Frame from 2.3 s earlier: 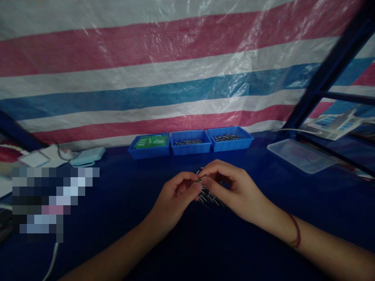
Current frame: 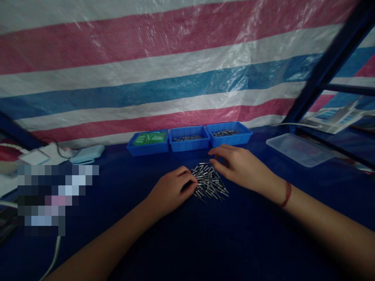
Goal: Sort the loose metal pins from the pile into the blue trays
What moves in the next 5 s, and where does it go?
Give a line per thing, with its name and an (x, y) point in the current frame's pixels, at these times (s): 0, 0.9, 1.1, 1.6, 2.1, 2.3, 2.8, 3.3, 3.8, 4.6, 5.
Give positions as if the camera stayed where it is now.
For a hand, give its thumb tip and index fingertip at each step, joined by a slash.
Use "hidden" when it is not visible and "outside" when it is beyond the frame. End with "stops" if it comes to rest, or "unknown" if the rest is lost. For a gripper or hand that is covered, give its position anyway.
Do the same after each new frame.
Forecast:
left hand: (196, 184)/(199, 186) (190, 170)/(192, 175) (195, 174)/(197, 176) (198, 177)/(199, 183) (194, 178)/(192, 177) (192, 177)/(191, 175) (191, 175)/(189, 172) (199, 194)/(202, 185) (198, 192)/(200, 194) (193, 173)/(193, 172) (198, 177)/(198, 178)
right hand: (213, 160)/(208, 155) (200, 171)/(197, 171) (200, 173)/(196, 174) (199, 175)/(195, 176) (201, 175)/(195, 174) (199, 175)/(194, 175) (196, 176)/(193, 182) (235, 132)/(234, 130) (217, 151)/(212, 147) (198, 176)/(194, 172) (197, 173)/(196, 174)

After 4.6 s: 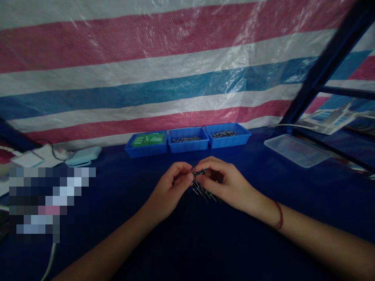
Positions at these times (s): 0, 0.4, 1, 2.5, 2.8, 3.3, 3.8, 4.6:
silver metal pin: (197, 173) (196, 173) (195, 175) (188, 168) hidden hidden hidden hidden
left hand: (193, 175)/(193, 174) (198, 180)/(198, 180) (198, 180)/(202, 186) (185, 171)/(183, 167) (188, 173)/(192, 168) (193, 191)/(198, 189) (195, 184)/(197, 187) (195, 173)/(197, 183)
right hand: (198, 178)/(194, 175) (198, 176)/(196, 177) (198, 176)/(196, 176) (200, 166)/(198, 173) (228, 131)/(229, 129) (219, 148)/(215, 143) (205, 174)/(200, 176) (199, 175)/(200, 177)

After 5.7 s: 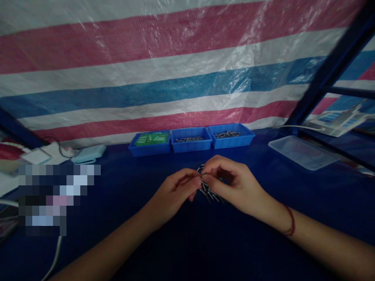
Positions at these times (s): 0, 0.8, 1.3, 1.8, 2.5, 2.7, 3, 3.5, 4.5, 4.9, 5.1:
silver metal pin: (200, 176) (193, 176) (223, 127) hidden hidden hidden hidden hidden hidden hidden hidden
silver metal pin: hidden hidden hidden hidden (201, 180) (197, 178) (198, 175) (198, 176) (195, 173) (198, 169) (201, 169)
left hand: (201, 179)/(201, 187) (196, 179)/(195, 177) (195, 177)/(194, 165) (196, 185)/(200, 184) (195, 180)/(196, 183) (199, 181)/(197, 181) (195, 176)/(197, 175) (194, 176)/(196, 176) (193, 175)/(196, 174) (193, 172)/(196, 172) (196, 174)/(199, 176)
right hand: (204, 178)/(204, 179) (203, 180)/(202, 180) (230, 135)/(228, 139) (223, 146)/(219, 143) (204, 184)/(200, 187) (201, 183)/(199, 189) (199, 181)/(200, 191) (200, 182)/(199, 192) (201, 181)/(196, 184) (203, 173)/(197, 173) (204, 173)/(198, 171)

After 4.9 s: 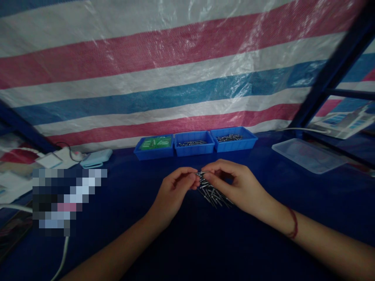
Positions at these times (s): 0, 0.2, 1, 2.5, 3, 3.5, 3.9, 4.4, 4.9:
silver metal pin: hidden hidden hidden (195, 186) (201, 180) (201, 179) (201, 180) (200, 181) (195, 180)
left hand: (196, 175)/(199, 175) (200, 177)/(202, 179) (203, 188)/(207, 176) (189, 185)/(193, 188) (197, 182)/(200, 188) (203, 183)/(206, 187) (203, 184)/(207, 187) (204, 186)/(205, 187) (197, 183)/(198, 180)
right hand: (206, 176)/(200, 176) (207, 176)/(201, 175) (243, 138)/(240, 130) (212, 173)/(211, 175) (207, 181)/(202, 181) (205, 180)/(200, 180) stops

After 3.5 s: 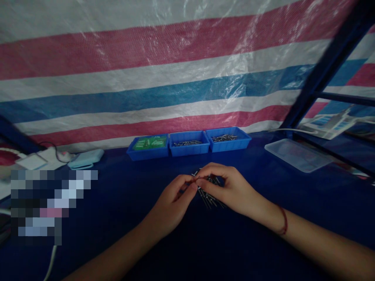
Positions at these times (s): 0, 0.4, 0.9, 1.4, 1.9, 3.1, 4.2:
silver metal pin: (196, 180) (195, 181) (194, 182) (189, 181) (188, 180) hidden hidden
left hand: (198, 184)/(201, 188) (198, 185)/(201, 188) (198, 186)/(200, 188) (192, 183)/(192, 181) (192, 182)/(192, 181) (199, 198)/(201, 197) (195, 183)/(199, 186)
right hand: (199, 181)/(194, 181) (199, 180)/(194, 182) (200, 182)/(194, 183) (199, 183)/(193, 184) (198, 181)/(192, 186) (218, 156)/(211, 149) (203, 184)/(197, 181)

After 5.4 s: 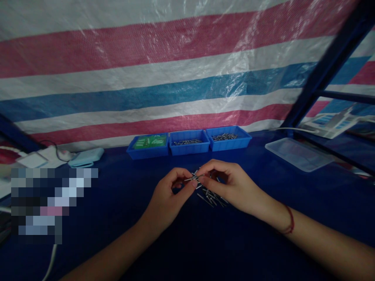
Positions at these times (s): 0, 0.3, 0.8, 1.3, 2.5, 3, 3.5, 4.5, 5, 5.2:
silver metal pin: (193, 178) (190, 179) (193, 167) hidden hidden hidden hidden hidden hidden hidden
silver metal pin: hidden hidden hidden hidden (196, 175) (194, 176) (193, 177) (187, 179) hidden hidden
left hand: (194, 182)/(193, 182) (194, 181)/(192, 180) (194, 180)/(191, 180) (198, 193)/(203, 188) (195, 180)/(196, 187) (198, 182)/(199, 186) (198, 181)/(196, 184) (192, 181)/(190, 181) (191, 170)/(192, 168) (194, 162)/(196, 162)
right hand: (201, 179)/(197, 177) (200, 181)/(197, 180) (204, 168)/(202, 174) (228, 141)/(228, 136) (200, 175)/(198, 180) (198, 179)/(196, 184) (198, 181)/(194, 184) (201, 178)/(197, 181) (228, 131)/(227, 125) (228, 139)/(225, 134)

